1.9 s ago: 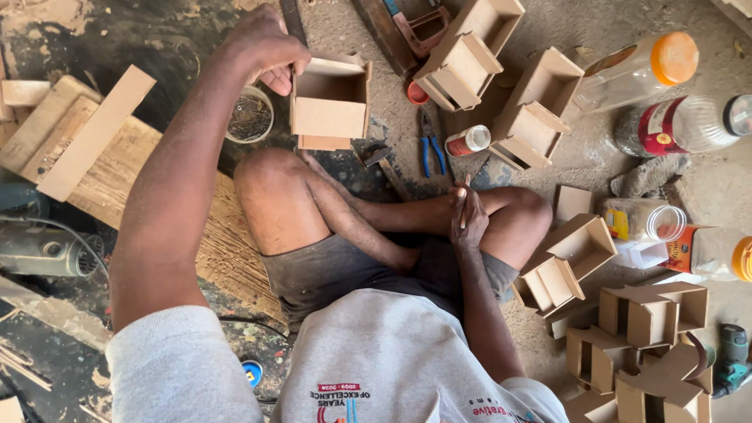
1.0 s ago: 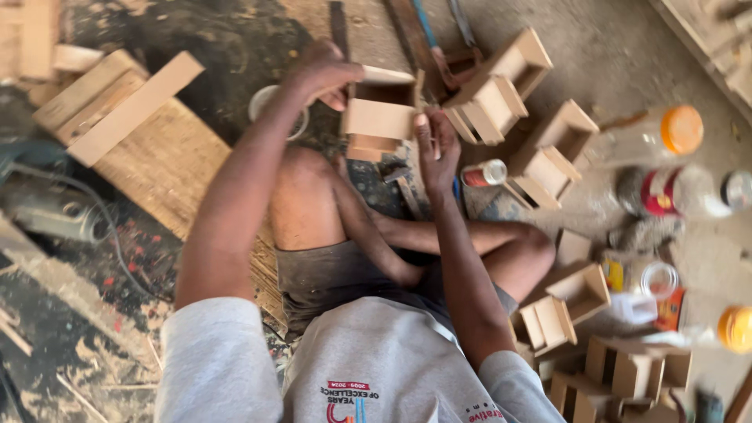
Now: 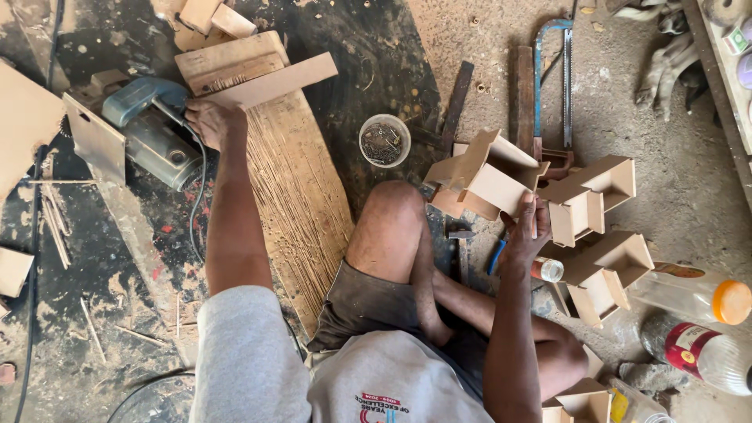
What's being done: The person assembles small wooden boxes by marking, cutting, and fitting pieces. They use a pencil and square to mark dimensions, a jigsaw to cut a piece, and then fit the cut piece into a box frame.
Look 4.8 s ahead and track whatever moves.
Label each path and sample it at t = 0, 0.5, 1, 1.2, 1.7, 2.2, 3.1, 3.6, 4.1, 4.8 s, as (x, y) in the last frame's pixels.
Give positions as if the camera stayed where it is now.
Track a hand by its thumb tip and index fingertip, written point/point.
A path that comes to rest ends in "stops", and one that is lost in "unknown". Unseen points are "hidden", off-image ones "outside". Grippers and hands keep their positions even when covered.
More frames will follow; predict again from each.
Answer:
small open wooden box: (488, 176) (487, 175) (483, 176) (484, 181) (476, 183) (471, 186) (467, 187) (467, 189) (468, 186) (473, 187)
long thin MDF strip: (268, 86) (300, 140) (319, 180) (323, 209) (331, 107) (439, 113) (444, 118) stops
pencil: (533, 217) (532, 218) (525, 214) (520, 223) (509, 226) (504, 231) (501, 231) (500, 232) (530, 194) (541, 189)
left hand: (246, 98)/(168, 92) (306, 187)/(305, 190) (317, 203)/(336, 196) (325, 202)/(335, 195) (354, 131)/(366, 91) (454, 147)/(475, 132) (454, 152)/(479, 140) (450, 154)/(476, 144) (446, 152)/(470, 139) (467, 143)/(480, 125)
right hand: (533, 196)/(524, 198) (531, 195)/(524, 196) (522, 195)/(520, 190) (518, 198)/(518, 192) (503, 205)/(505, 196) (497, 206)/(498, 198) (493, 207)/(495, 198) (493, 209)/(495, 198) (504, 191)/(529, 167) (509, 185)/(533, 158)

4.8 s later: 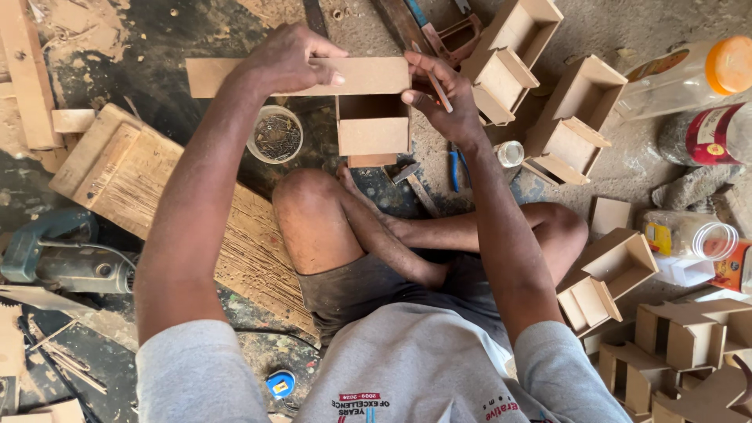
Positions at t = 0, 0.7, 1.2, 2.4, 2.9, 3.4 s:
pencil: (435, 82) (436, 86) (433, 101) stops
right hand: (402, 99)/(407, 55) (405, 100)/(411, 57) (411, 97)/(411, 70) (413, 92)/(413, 67) stops

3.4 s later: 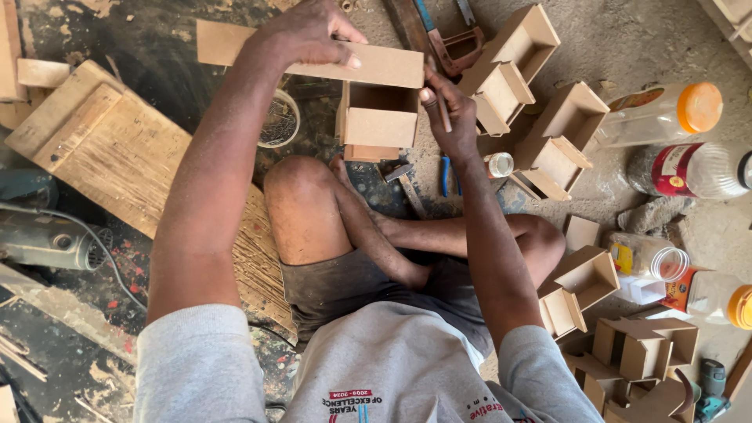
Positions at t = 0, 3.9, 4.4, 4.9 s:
small open wooden box: (378, 115) hidden (389, 106) (394, 108)
long thin MDF strip: (310, 54) hidden (389, 44) (229, 94)
pencil: (441, 103) (400, 99) (422, 109) (412, 124)
right hand: (421, 90)/(420, 68) (386, 85)/(387, 82) (407, 74)/(405, 62) (388, 112)/(400, 109)

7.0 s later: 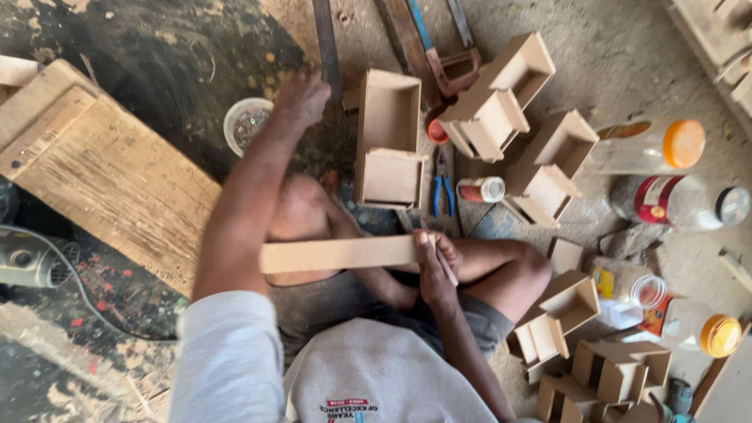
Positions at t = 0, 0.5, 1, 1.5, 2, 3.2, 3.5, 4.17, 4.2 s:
long thin MDF strip: (338, 253) (334, 233) (329, 232) (329, 232) (330, 231) (268, 239) (247, 242) stops
pencil: (442, 258) (440, 238) (440, 239) (443, 236) (444, 233) (428, 258) (343, 264) (337, 268) (336, 267)
dark metal try square: (327, 53) (338, 213) (351, 223) (346, 229) (346, 229) (279, 227) (257, 224) stops
left hand: (317, 95)/(321, 88) (325, 278)/(321, 246) (332, 278)/(352, 247) (339, 271)/(365, 242) (342, 271)/(367, 239) (290, 276)/(306, 238) (269, 277)/(283, 241) stops
right hand: (425, 235)/(419, 232) (421, 210)/(415, 218) (419, 209)/(411, 214) (422, 206)/(413, 211) (422, 203)/(415, 209) (411, 228)/(416, 216) (328, 260)/(326, 248) (321, 263)/(318, 252) (320, 263)/(318, 251)

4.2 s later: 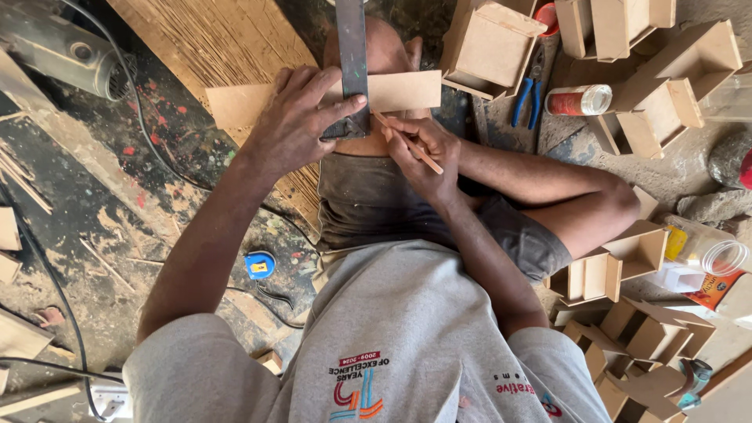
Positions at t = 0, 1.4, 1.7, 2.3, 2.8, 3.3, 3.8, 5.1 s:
long thin MDF strip: (323, 99) (323, 94) (333, 97) (354, 106) (341, 78) (218, 34) (229, 46) (221, 44)
pencil: (409, 143) (461, 123) (466, 137) (475, 141) (473, 77) (393, 83) outside outside
dark metal try square: (351, 55) (353, 36) outside outside stops
teal handheld power saw: (61, 49) (61, 49) (61, 49) (61, 49) (61, 49) (61, 49) (61, 49) (65, 28)
left hand: (335, 148)/(360, 104) (342, 141)/(337, 108) (368, 42)/(364, 3) outside (352, 63)/(349, 57) (199, 38)/(199, 42) (216, 69)/(224, 83) outside
right hand: (393, 135)/(393, 121) (435, 99)/(441, 84) (440, 111)/(446, 99) (452, 115)/(457, 104) (450, 55)/(449, 37) (373, 73)/(368, 55) outside outside

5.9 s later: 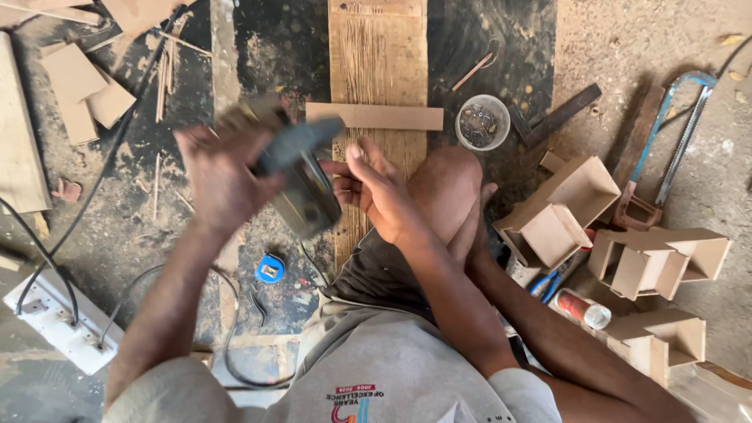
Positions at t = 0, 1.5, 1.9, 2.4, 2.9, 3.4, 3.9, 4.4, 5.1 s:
long thin MDF strip: (375, 116) (345, 30) (338, 22) (333, 18) (338, 21) (321, 21) (318, 22) stops
teal handheld power saw: (282, 165) (362, 174) (353, 174) (347, 173) (392, 78) (387, 57) stops
left hand: (281, 164)/(273, 140) (303, 16)/(297, 17) outside outside (303, 6)/(288, 7) (305, 4)/(289, 7) (304, 1)/outside stops
right hand: (360, 150)/(352, 142) (383, 175)/(413, 139) (373, 178)/(408, 133) (361, 171)/(401, 119) (405, 101)/(449, 31) (402, 86)/(430, 28) (393, 78)/(398, 73) stops

